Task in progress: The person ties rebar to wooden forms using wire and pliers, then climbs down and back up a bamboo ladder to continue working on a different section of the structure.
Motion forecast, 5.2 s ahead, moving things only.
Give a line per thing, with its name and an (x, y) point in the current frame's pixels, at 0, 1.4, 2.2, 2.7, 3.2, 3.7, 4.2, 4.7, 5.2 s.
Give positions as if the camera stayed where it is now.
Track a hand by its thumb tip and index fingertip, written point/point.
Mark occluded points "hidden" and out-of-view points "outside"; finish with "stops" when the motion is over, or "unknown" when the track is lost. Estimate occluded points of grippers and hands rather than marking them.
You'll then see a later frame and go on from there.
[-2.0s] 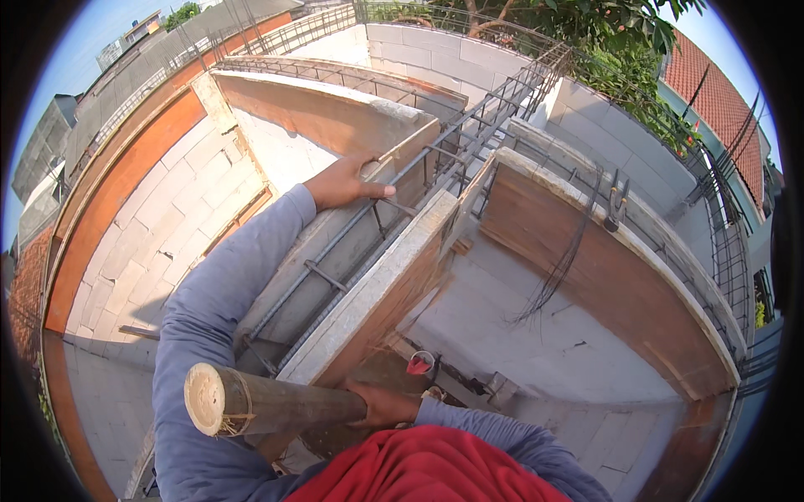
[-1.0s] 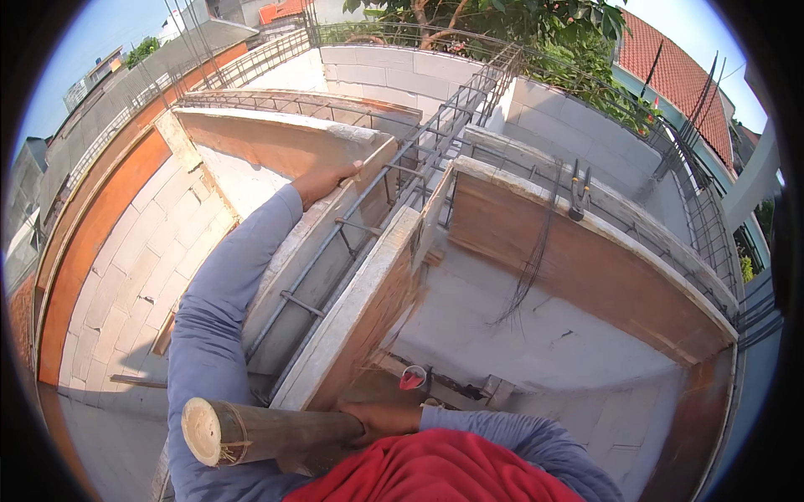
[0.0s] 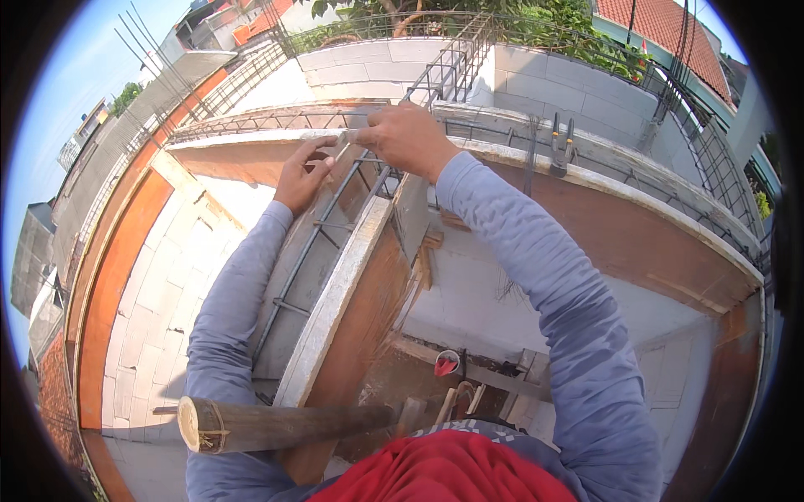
thin strand of tie wire: (348, 139) (335, 157) (343, 158) (352, 155) (356, 157) (347, 162) (340, 162) stops
left hand: (324, 158)/(330, 145) (324, 155)/(330, 164) (329, 164)/(331, 165) (330, 170)/(337, 162) (330, 161)/(338, 146) (333, 167)/(325, 179) stops
right hand: (361, 143)/(359, 141) (354, 148)/(357, 146) (357, 163)/(366, 161) (355, 162)/(366, 164) (368, 160)/(371, 156) (367, 166)/(368, 163) (353, 164)/(359, 158) (353, 161)/(359, 156) (348, 163)/(351, 160)

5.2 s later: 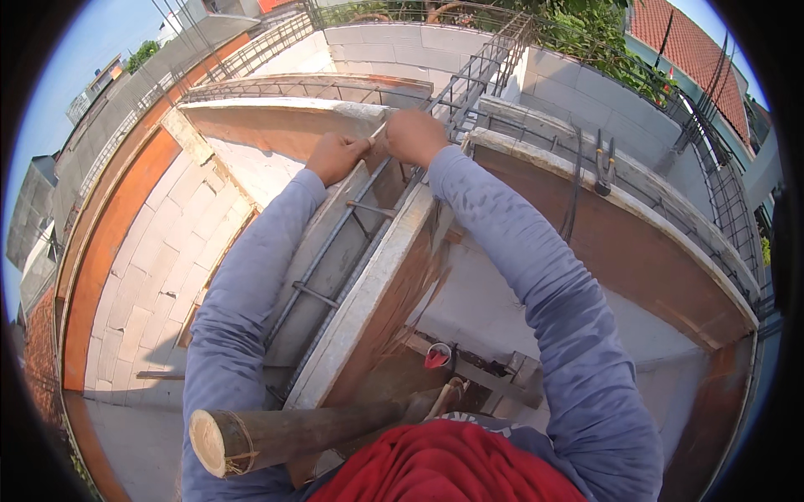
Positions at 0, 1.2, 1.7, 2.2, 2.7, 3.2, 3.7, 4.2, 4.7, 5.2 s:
thin strand of tie wire: (378, 139) (376, 145) (391, 133) (420, 102) hidden hidden hidden hidden hidden hidden
small steel nail: hidden hidden hidden hidden (505, 247) (463, 228) hidden hidden hidden hidden
left hand: (371, 142)/(361, 154) (349, 137)/(349, 141) (334, 118)/(335, 121) (366, 93)/(369, 97) (438, 175)/(442, 150) (434, 179)/(444, 141) (443, 173)/(430, 167) (444, 170)/(432, 162) (437, 169)/(427, 166) (443, 168)/(434, 164)
right hand: (392, 142)/(395, 140) (399, 145)/(402, 145) (425, 118)/(427, 121) (479, 93)/(478, 89) (510, 259)/(503, 250) (468, 239)/(469, 228) (657, 180)/(657, 177) (556, 144)/(562, 138) (507, 124)/(517, 127) (516, 125)/(525, 129)

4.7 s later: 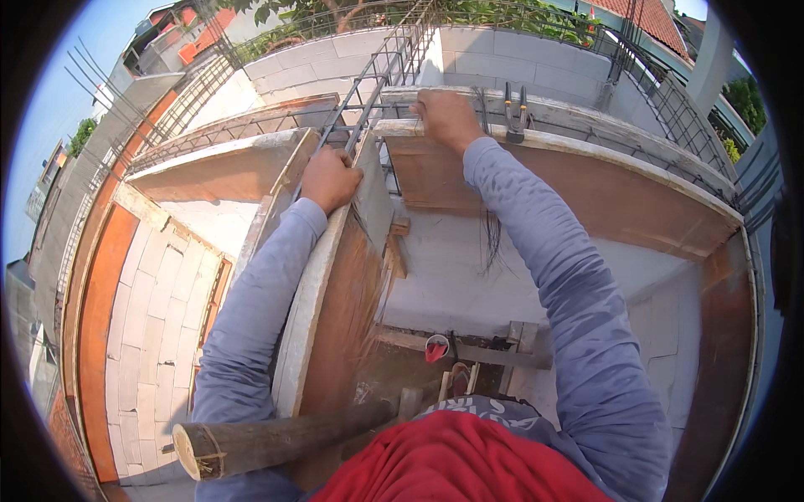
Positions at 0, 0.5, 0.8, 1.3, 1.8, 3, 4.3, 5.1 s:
black pincer pliers with yellow bands: (515, 115) (515, 115) (513, 114) (533, 59) (462, 69) (439, 87) (435, 81) outside
left hand: (355, 172)/(347, 172) (361, 169)/(353, 167) (365, 172)/(358, 167) (362, 169)/(357, 165) stops
right hand: (410, 109)/(423, 108) (419, 107)/(431, 107) (507, 81)/(486, 78) (538, 76)/(538, 64) (475, 76)/(459, 68) (451, 69)/(447, 68) (455, 72)/(446, 71) outside

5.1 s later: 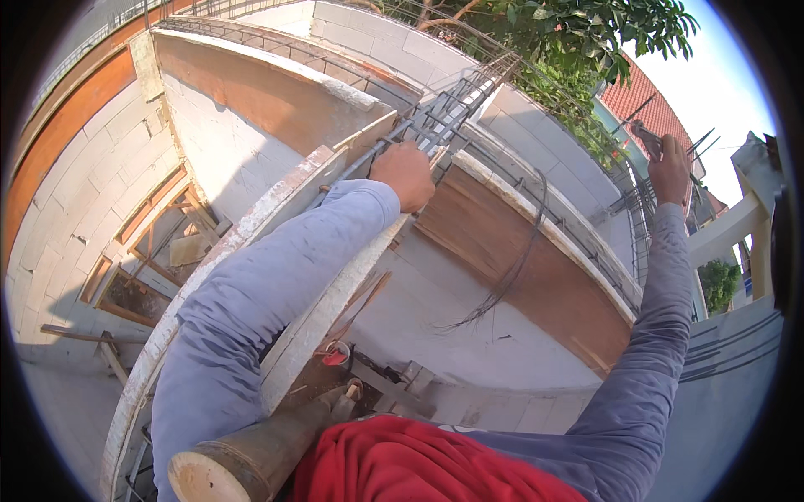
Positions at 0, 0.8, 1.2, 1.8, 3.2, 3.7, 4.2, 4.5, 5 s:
black pincer pliers with yellow bands: (655, 147) (422, 216) (428, 265) (432, 222) (418, 273) (425, 247) (463, 237) (439, 216) (449, 227)
small steel nail: hidden (414, 179) (435, 194) (431, 183) (430, 171) (430, 171) (429, 178) stops
left hand: (418, 175)/(410, 167) (399, 182)/(415, 154) (419, 188)/(425, 169) (432, 180)/(442, 175) (415, 160)/(416, 163) (413, 158)/(419, 165) (416, 162)/(415, 170) (416, 166)/(416, 171) (416, 169)/(413, 169)
right hand: (643, 139)/(648, 136) (419, 222)/(430, 225) (422, 243)/(415, 264) (424, 227)/(435, 232) (427, 260)/(419, 259) (431, 254)/(433, 235) (431, 230)/(472, 224) (432, 224)/(471, 220) (417, 229)/(456, 218)

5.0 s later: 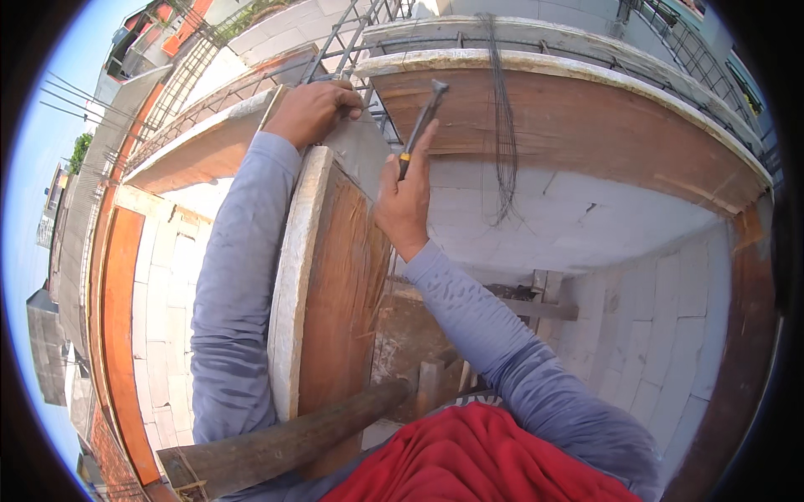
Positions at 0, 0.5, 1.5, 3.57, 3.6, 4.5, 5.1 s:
black pincer pliers with yellow bands: (416, 138) (445, 143) (413, 161) (512, 153) (516, 141) (527, 6) outside
small steel nail: (364, 110) (362, 110) (360, 111) (419, 95) (424, 81) (339, 54) (338, 138)
left hand: (347, 110)/(346, 112) (345, 110)/(347, 112) (347, 111)/(345, 112) (343, 117)/(356, 102) (345, 116)/(356, 99) (320, 57)/(335, 54) (328, 141)/(335, 130)
right hand: (381, 164)/(419, 124) (393, 165)/(437, 123) (400, 176)/(412, 137) (507, 189)/(496, 174) (508, 174)/(493, 147) (509, 25)/outside (473, 1)/outside

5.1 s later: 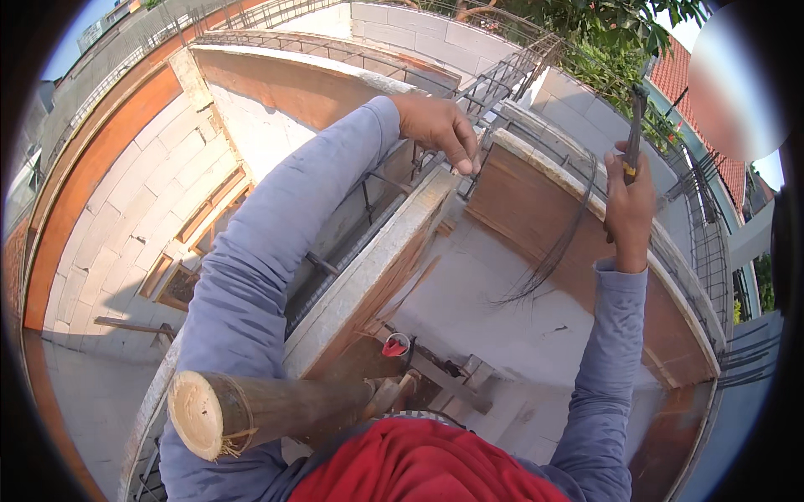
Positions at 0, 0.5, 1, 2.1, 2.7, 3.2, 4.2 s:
black pincer pliers with yellow bands: (632, 151) (511, 152) (487, 147) (647, 234) stops
thin strand of tie wire: hidden hidden hidden (463, 120) (472, 224) (488, 239) (577, 130)
small steel nail: (470, 174) (438, 182) (435, 185) hidden hidden hidden hidden
left hand: (466, 172)/(469, 166) (433, 183)/(432, 181) (426, 187)/(431, 184) (449, 95)/(466, 75) (415, 72)/(420, 93) (402, 63)/(409, 82) (371, 97)/(380, 101)
right hand: (613, 159)/(621, 153) (496, 169)/(507, 128) (488, 184)/(477, 121) (468, 149)/(480, 144) (475, 258)/(462, 266) (527, 302)/(494, 307) (669, 157)/(653, 147)

